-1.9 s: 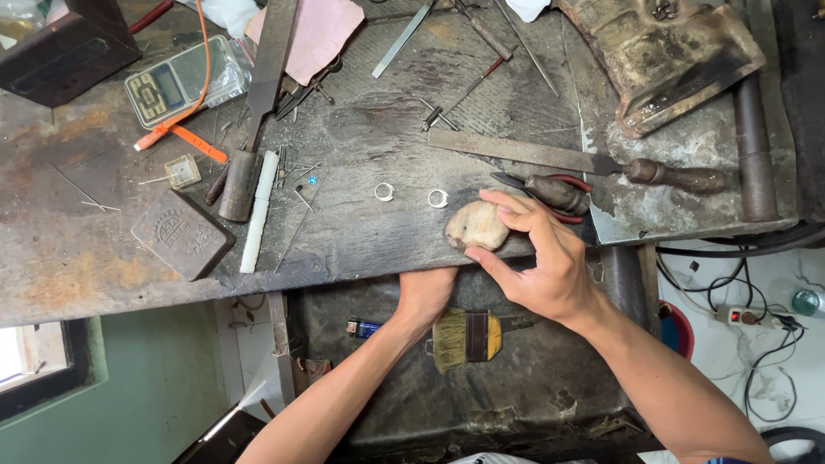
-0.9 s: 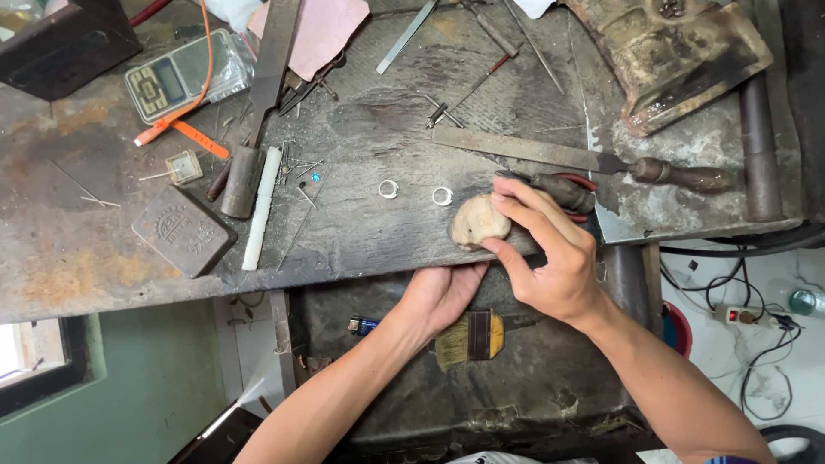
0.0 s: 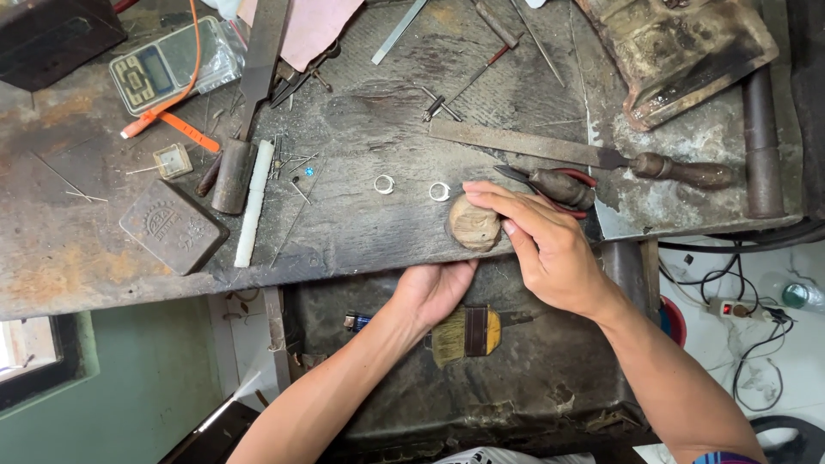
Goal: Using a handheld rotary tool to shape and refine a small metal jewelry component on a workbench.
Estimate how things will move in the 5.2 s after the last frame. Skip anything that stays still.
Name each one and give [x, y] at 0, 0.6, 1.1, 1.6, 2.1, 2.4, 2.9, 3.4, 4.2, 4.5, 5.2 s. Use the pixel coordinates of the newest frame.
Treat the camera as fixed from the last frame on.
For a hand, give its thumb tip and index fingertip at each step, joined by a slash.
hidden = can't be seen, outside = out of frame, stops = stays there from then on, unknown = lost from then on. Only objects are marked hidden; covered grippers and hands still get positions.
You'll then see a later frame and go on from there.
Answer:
left hand: [449, 218]/[465, 201] [452, 218]/[468, 201] [451, 219]/[468, 203] [451, 218]/[468, 202] [451, 223]/[468, 207] [451, 221]/[469, 204] [451, 218]/[467, 202] [450, 217]/[467, 202] [417, 221]/[430, 208] [406, 233]/[418, 220] [410, 239]/[420, 226]
right hand: [503, 214]/[468, 194] [529, 223]/[489, 190] [525, 233]/[498, 184] [526, 228]/[504, 181] [512, 237]/[499, 171] [503, 237]/[498, 177] [474, 238]/[506, 166] [471, 237]/[499, 168] [472, 244]/[471, 181] [478, 246]/[471, 183] [468, 244]/[488, 167]

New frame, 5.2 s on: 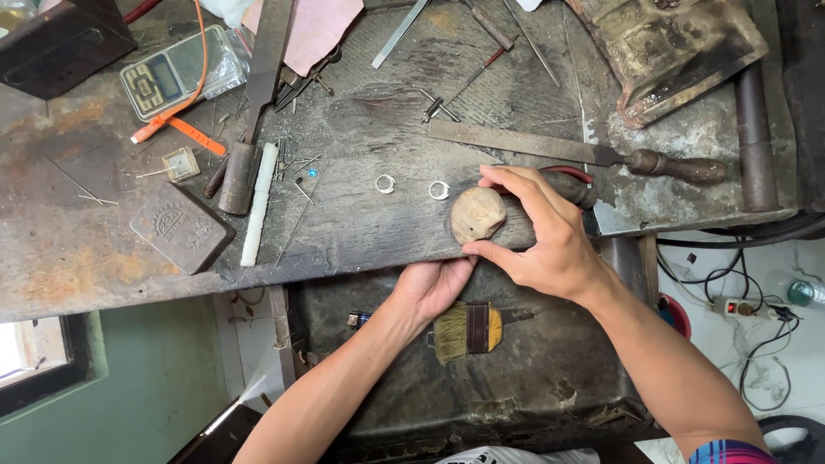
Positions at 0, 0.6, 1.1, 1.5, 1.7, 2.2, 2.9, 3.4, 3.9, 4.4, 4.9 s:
left hand: [412, 239]/[421, 227] [412, 241]/[420, 227] [415, 243]/[422, 229] [413, 246]/[418, 231] [413, 245]/[418, 229] [411, 237]/[415, 220] [415, 235]/[415, 216] [416, 237]/[415, 217] [418, 243]/[414, 222] [481, 265]/[465, 230] [460, 253]/[467, 250]
right hand: [466, 241]/[484, 165] [482, 240]/[463, 181] [472, 246]/[471, 175] [478, 240]/[463, 180] [481, 240]/[453, 192] [499, 234]/[446, 205] [504, 230]/[440, 210] [503, 228]/[440, 209] [485, 241]/[468, 187] [462, 249]/[463, 193] [465, 246]/[458, 194]

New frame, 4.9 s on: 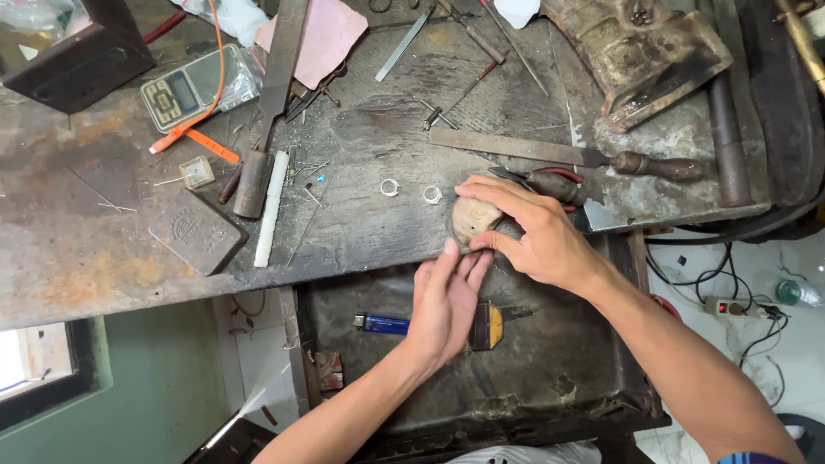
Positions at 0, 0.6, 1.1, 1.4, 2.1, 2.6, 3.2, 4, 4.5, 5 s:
silver ring: [432, 195] [432, 195] [432, 195] [432, 195] [432, 195] [459, 196] [489, 187] stops
graver with bulbous wooden handle: [554, 186] [554, 186] [554, 186] [554, 186] [549, 188] [562, 198] [551, 209] [549, 201] stops
left hand: [463, 248]/[469, 246] [453, 211]/[440, 248] [508, 331]/[504, 335] [464, 365]/[511, 359] [388, 191]/[398, 174] [448, 191]/[464, 170] [479, 182]/[496, 179] [488, 184]/[488, 186] stops
right hand: [469, 239]/[461, 191] [457, 231]/[473, 187] [458, 288]/[469, 247] [484, 331]/[463, 351] [533, 188]/[534, 163] [539, 189]/[547, 170] [528, 203]/[514, 180] [515, 192]/[501, 173] stops

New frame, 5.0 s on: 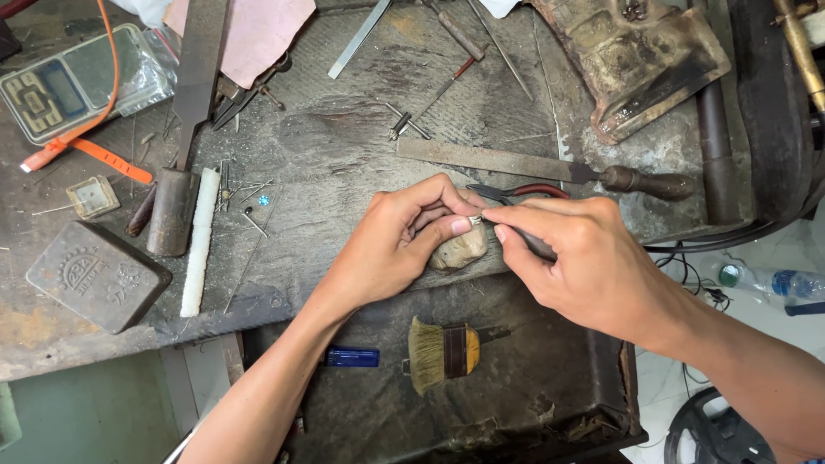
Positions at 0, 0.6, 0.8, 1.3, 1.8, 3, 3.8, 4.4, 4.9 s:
silver ring: [474, 220] [475, 221] [475, 219] [475, 219] [476, 220] [466, 201] [474, 221] stops
graver with bulbous wooden handle: [536, 244] [530, 234] [528, 231] [525, 224] [525, 226] [553, 241] [548, 248] [541, 245] [533, 238]
left hand: [469, 221]/[466, 224] [466, 221]/[449, 227] [468, 219]/[451, 228] [468, 219]/[455, 225] [468, 219]/[453, 225] [458, 202]/[470, 195] [471, 223]/[476, 219] [471, 221]/[471, 222] [471, 222]/[462, 225]
right hand: [500, 228]/[481, 210] [497, 221]/[525, 236] [499, 223]/[493, 223] [494, 218]/[497, 233] [497, 219]/[511, 235] [518, 235]/[507, 208] [508, 236]/[487, 206] [502, 232]/[484, 207] [501, 228]/[502, 222]

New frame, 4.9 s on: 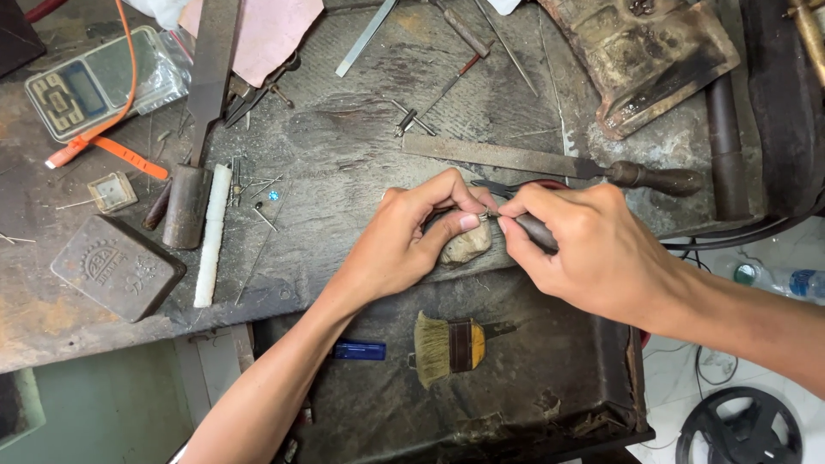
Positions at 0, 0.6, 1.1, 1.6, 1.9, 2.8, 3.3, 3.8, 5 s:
silver ring: [483, 217] [482, 219] [482, 217] [483, 217] [486, 215] [473, 210] [464, 204] stops
graver with bulbous wooden handle: [536, 232] [533, 233] [529, 235] [542, 222] [534, 197] [510, 116] [368, 66] stops
left hand: [476, 216]/[467, 220] [471, 215]/[454, 220] [475, 214]/[458, 221] [474, 216]/[457, 220] [474, 216]/[457, 221] [463, 210]/[465, 192] [455, 211]/[453, 187] [456, 214]/[452, 191] [455, 212]/[447, 178]
right hand: [506, 223]/[507, 217] [505, 216]/[518, 221] [500, 215]/[507, 219] [503, 217]/[503, 222] [503, 218]/[512, 220] [481, 117]/[462, 89] [379, 91]/[336, 92] [478, 133]/[458, 111] [553, 248]/[550, 251]

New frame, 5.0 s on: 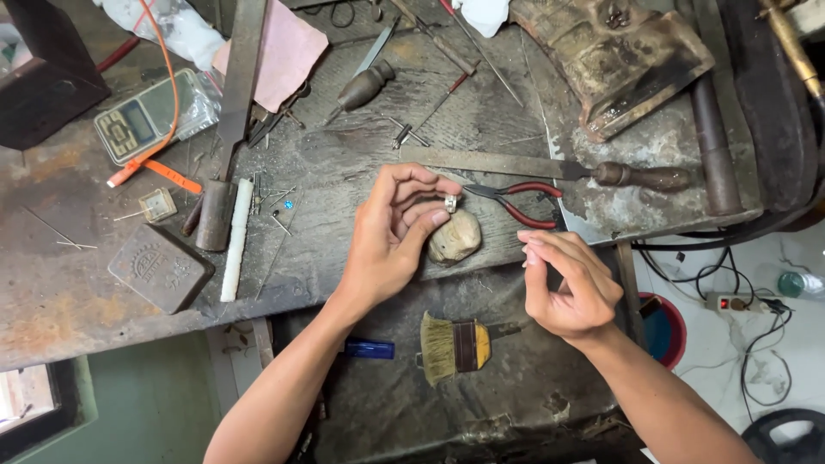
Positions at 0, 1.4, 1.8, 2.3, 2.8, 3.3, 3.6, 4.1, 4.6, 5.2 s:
left hand: [441, 210]/[432, 180] [443, 207]/[452, 176] [443, 212]/[441, 174] [441, 213]/[434, 171] [441, 213]/[432, 170] [445, 216]/[433, 171] [446, 219]/[434, 171] [439, 211]/[437, 174] [441, 211]/[437, 173] [437, 206]/[425, 164]
right hand: [531, 240]/[529, 243] [509, 259]/[514, 246] [511, 256]/[514, 247] [516, 253]/[519, 245] stops

